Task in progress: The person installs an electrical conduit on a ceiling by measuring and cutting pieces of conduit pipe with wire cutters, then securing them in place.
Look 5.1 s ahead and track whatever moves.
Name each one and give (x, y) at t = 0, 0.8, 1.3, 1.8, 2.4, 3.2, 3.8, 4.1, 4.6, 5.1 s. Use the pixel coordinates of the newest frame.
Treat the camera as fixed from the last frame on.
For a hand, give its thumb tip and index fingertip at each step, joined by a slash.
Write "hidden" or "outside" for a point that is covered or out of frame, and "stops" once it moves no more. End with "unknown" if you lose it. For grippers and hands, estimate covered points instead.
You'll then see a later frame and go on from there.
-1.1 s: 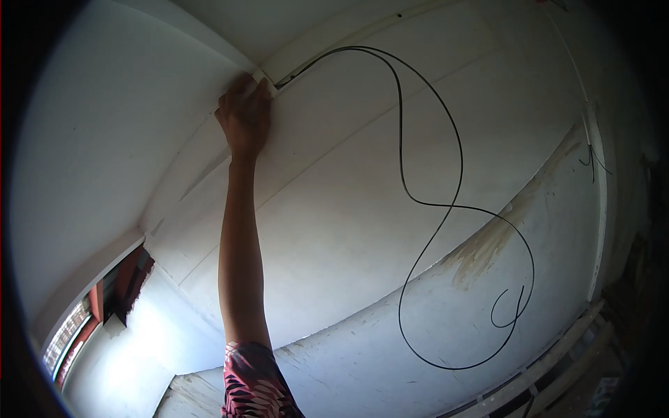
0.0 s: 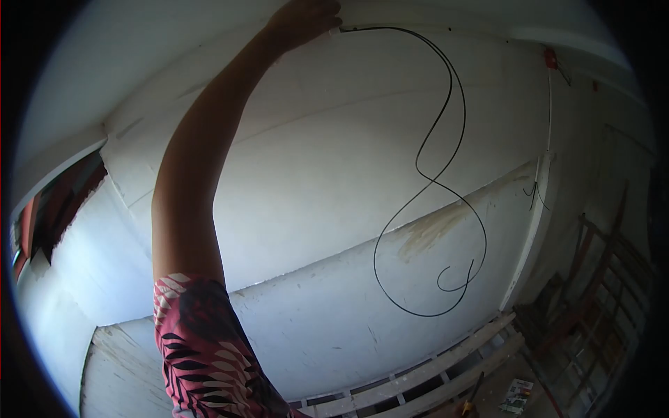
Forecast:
small white conduit piece: hidden hidden (458, 331) (477, 354) (481, 357) (468, 361) (468, 361) (468, 362) stops
yellow-handled wire cutters: (468, 405) (468, 404) (479, 392) (486, 389) (487, 388) (483, 392) (482, 392) (483, 393) stops
left hand: (326, 19)/(333, 16) (346, 25)/(350, 20) (454, 333)/(468, 327) (474, 358)/(483, 351) (479, 362)/(488, 356) (475, 366)/(479, 361) (474, 365)/(478, 361) (474, 367)/(478, 362) (475, 372)/(479, 368) (477, 372)/(481, 365)
right hand: (457, 405)/(459, 409) (460, 405)/(462, 414) (465, 406)/(469, 400) (477, 405)/(487, 387) (474, 407)/(487, 390) (470, 408)/(485, 390) (471, 406)/(484, 393) (472, 408)/(485, 393) (477, 412)/(486, 400) (474, 413)/(487, 398)

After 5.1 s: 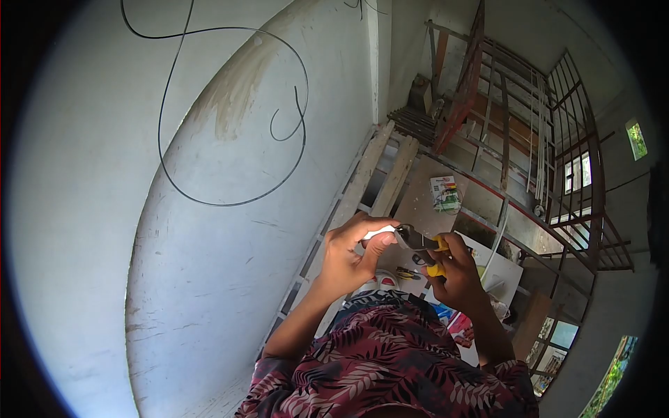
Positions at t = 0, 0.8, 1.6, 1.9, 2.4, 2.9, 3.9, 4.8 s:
small white conduit piece: (379, 231) (370, 235) (341, 230) (345, 235) (356, 237) (318, 224) (321, 230) (351, 255)
yellow-handled wire cutters: (425, 249) (416, 249) (400, 247) (404, 249) (413, 254) (427, 222) (395, 230) (412, 246)
left hand: (393, 236)/(393, 223) (385, 240)/(385, 223) (354, 234)/(353, 222) (359, 237)/(357, 232) (371, 240)/(367, 233) (322, 225)/(318, 210) (316, 234)/(334, 243) (349, 260)/(354, 269)
right hand: (426, 272)/(428, 250) (419, 271)/(419, 249) (399, 273)/(397, 246) (404, 274)/(405, 246) (414, 276)/(411, 252) (418, 234)/(416, 226) (410, 249)/(402, 228) (434, 255)/(424, 242)

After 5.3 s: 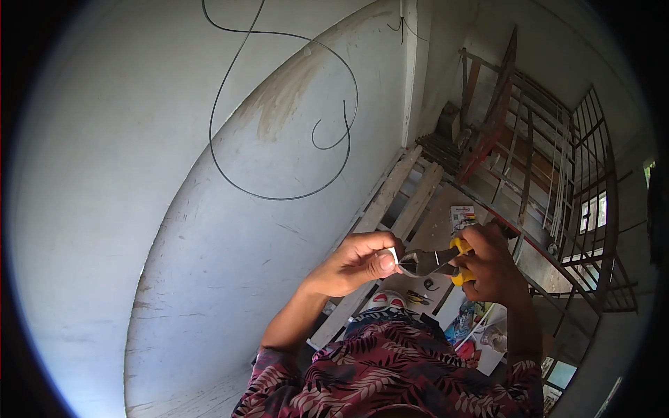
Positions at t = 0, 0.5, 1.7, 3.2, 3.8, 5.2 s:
small white conduit piece: (392, 254) (382, 242) (364, 233) hidden (48, 207) hidden
yellow-handled wire cutters: (442, 261) (436, 255) (427, 248) (275, 254) (77, 145) (96, 152)
left hand: (392, 259)/(392, 267) (391, 247)/(385, 253) (364, 238)/(365, 233) (47, 232)/(46, 238) (51, 217)/(44, 225) unknown
right hand: (459, 272)/(455, 258) (448, 273)/(442, 255) (427, 269)/(426, 248) (272, 262)/(267, 249) (101, 145)/(70, 132) (108, 128)/(96, 123)

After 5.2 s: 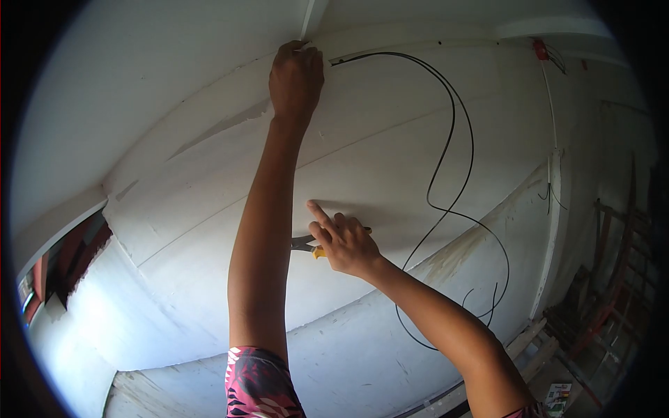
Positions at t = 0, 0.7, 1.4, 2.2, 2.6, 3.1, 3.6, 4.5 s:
left hand: (327, 53)/(312, 43) (320, 72)/(316, 54) (314, 69)/(317, 53) (315, 63)/(313, 51) (313, 51)/(292, 49) (314, 52)/(297, 56) (321, 58)/(302, 67) (320, 56)/(303, 59)

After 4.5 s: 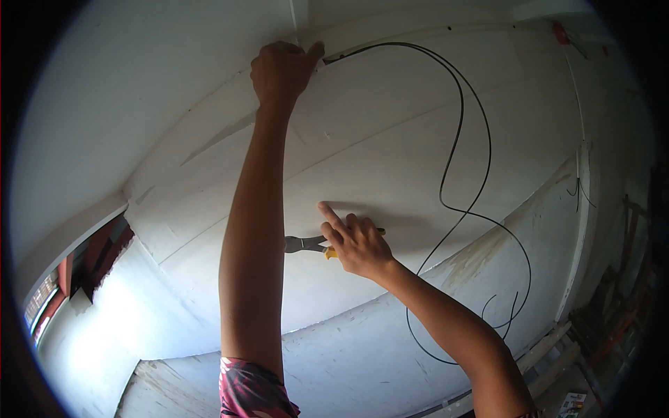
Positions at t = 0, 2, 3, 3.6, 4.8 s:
yellow-handled wire cutters: (319, 245) hidden hidden outside hidden

